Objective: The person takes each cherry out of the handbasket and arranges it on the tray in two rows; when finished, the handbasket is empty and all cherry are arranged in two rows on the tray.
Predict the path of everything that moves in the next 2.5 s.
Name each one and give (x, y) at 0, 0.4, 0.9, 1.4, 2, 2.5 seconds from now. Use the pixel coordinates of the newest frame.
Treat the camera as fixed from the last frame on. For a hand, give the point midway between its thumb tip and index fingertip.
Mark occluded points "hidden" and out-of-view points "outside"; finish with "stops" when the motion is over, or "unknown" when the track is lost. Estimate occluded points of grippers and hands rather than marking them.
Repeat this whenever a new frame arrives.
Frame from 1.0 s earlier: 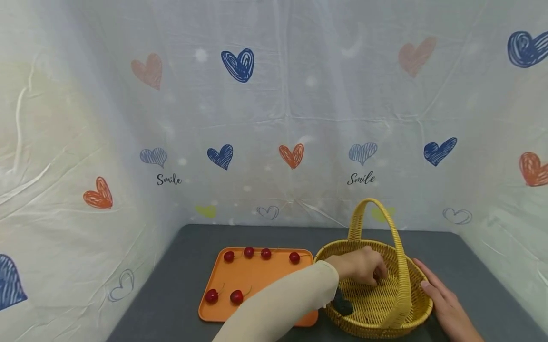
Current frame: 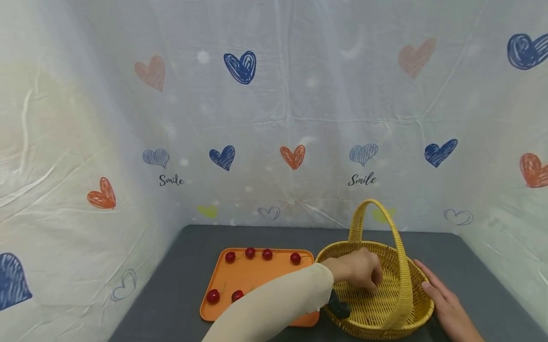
red cherry: (379, 283) (381, 283) (337, 276) (295, 276) (291, 291) (293, 300)
left hand: (378, 291) (382, 287) (338, 278) (295, 276) (293, 293) (297, 302)

